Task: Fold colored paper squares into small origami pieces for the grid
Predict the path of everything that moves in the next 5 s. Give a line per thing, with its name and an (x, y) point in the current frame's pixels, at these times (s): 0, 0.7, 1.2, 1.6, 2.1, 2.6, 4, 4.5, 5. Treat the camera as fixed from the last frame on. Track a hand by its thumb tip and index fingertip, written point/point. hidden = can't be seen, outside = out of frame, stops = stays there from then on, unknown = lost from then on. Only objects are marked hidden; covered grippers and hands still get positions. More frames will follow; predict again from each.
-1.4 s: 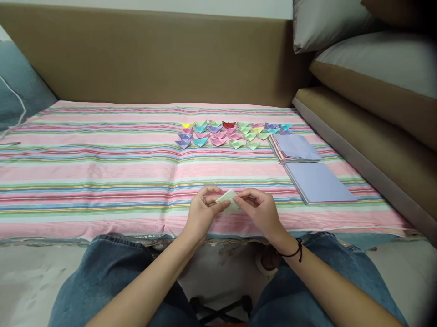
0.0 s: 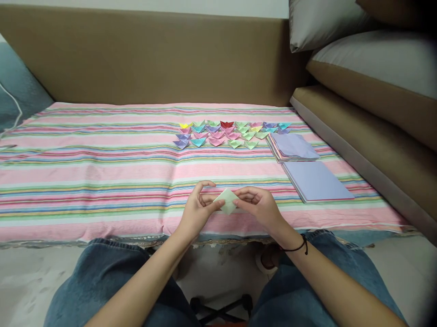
light green origami paper: (227, 201) (228, 195) (220, 200) (229, 207) (235, 210) (230, 195) (224, 204) (225, 209) (226, 210)
left hand: (228, 200)/(216, 187) (226, 201)/(227, 200) (229, 203)/(217, 189) (227, 201)/(222, 190) (235, 223)/(241, 208) (227, 202)/(231, 201) (226, 203)/(229, 198) (225, 201)/(226, 201) (229, 205)/(227, 202)
right hand: (233, 201)/(234, 196) (239, 198)/(236, 196) (229, 204)/(232, 196) (233, 201)/(235, 200) (237, 198)/(244, 197) (238, 196)/(234, 193) (232, 205)/(231, 201) stops

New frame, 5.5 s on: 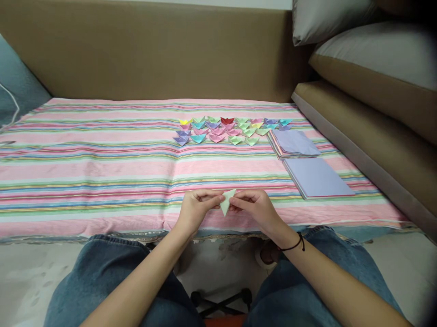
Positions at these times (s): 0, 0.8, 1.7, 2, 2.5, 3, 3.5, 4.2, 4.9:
left hand: (227, 198)/(224, 194) (230, 200)/(226, 197) (223, 195)/(211, 191) (222, 195)/(210, 191) (224, 195)/(210, 188) (231, 204)/(221, 192) (231, 202)/(230, 203) (227, 198)/(227, 200) (228, 197)/(222, 192)

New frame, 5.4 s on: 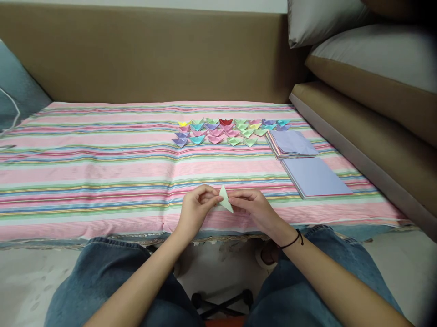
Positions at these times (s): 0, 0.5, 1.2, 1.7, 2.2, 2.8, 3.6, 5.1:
left hand: (225, 198)/(220, 196) (229, 201)/(226, 194) (223, 198)/(226, 192) (229, 201)/(218, 190) (232, 204)/(219, 193) (231, 202)/(218, 206) (223, 198)/(222, 200) (218, 195)/(218, 194)
right hand: (229, 199)/(226, 198) (230, 198)/(231, 195) (233, 196)/(226, 193) (230, 199)/(230, 195) (229, 200)/(230, 197) (227, 201)/(227, 199) (228, 199)/(226, 198) (236, 190)/(234, 191)

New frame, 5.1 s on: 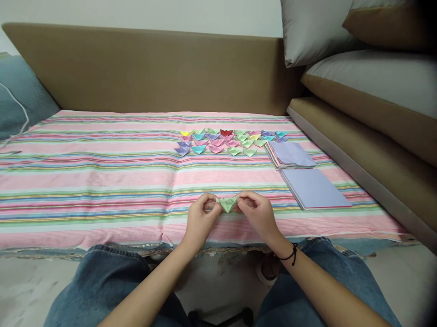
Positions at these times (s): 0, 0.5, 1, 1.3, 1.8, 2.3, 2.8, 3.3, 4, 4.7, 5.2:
light green origami paper: (227, 204) (226, 209) (225, 207) (225, 210) (224, 212) (224, 212) (224, 212) (224, 213) (225, 214) (223, 209) (224, 209)
left hand: (219, 205)/(219, 204) (216, 208)/(222, 202) (216, 207)/(217, 204) (217, 209)/(215, 209) (215, 216)/(221, 214) (218, 215)/(224, 210) (218, 212)/(221, 215) (218, 212)/(220, 213) (219, 212)/(219, 216) (224, 214)/(226, 206) (231, 219)/(224, 203)
right hand: (237, 200)/(235, 201) (240, 203)/(229, 203) (234, 206)/(232, 204) (238, 209)/(235, 212) (231, 219)/(229, 217) (233, 217)/(225, 216) (231, 215)/(226, 217) (225, 213)/(226, 217) (228, 213)/(225, 215) (228, 208)/(226, 213) (229, 208)/(229, 211)

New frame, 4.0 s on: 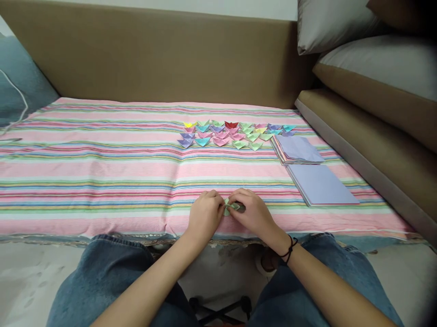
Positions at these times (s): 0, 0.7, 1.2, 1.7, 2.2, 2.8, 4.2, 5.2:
light green origami paper: (229, 207) (227, 202) (228, 202) (227, 197) (228, 195) (226, 195) (228, 195) (228, 201)
left hand: (223, 205)/(222, 209) (228, 207)/(230, 199) (236, 212)/(229, 196) (235, 206)/(226, 196) (231, 202)/(226, 194) (226, 197)/(219, 196) (227, 196)/(213, 192) (229, 207)/(232, 196)
right hand: (232, 206)/(229, 208) (232, 202)/(230, 206) (234, 201)/(234, 204) (233, 202)/(234, 207) (234, 200)/(234, 204) (230, 202)/(231, 187) (235, 196)/(245, 186) (233, 202)/(231, 205)

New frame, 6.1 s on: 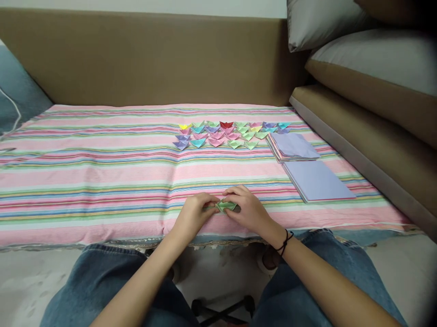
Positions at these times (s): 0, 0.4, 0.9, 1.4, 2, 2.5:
light green origami paper: (225, 206) (228, 203) (230, 204) (230, 202) (219, 206) (221, 184)
left hand: (220, 208)/(224, 203) (222, 207)/(226, 204) (226, 207)/(230, 207) (222, 205)/(227, 206) (219, 217)/(224, 193) (208, 185)/(210, 182)
right hand: (225, 207)/(220, 205) (230, 206)/(225, 200) (234, 203)/(232, 208) (228, 204)/(224, 203) (225, 208)/(222, 207) (221, 181)/(220, 185)

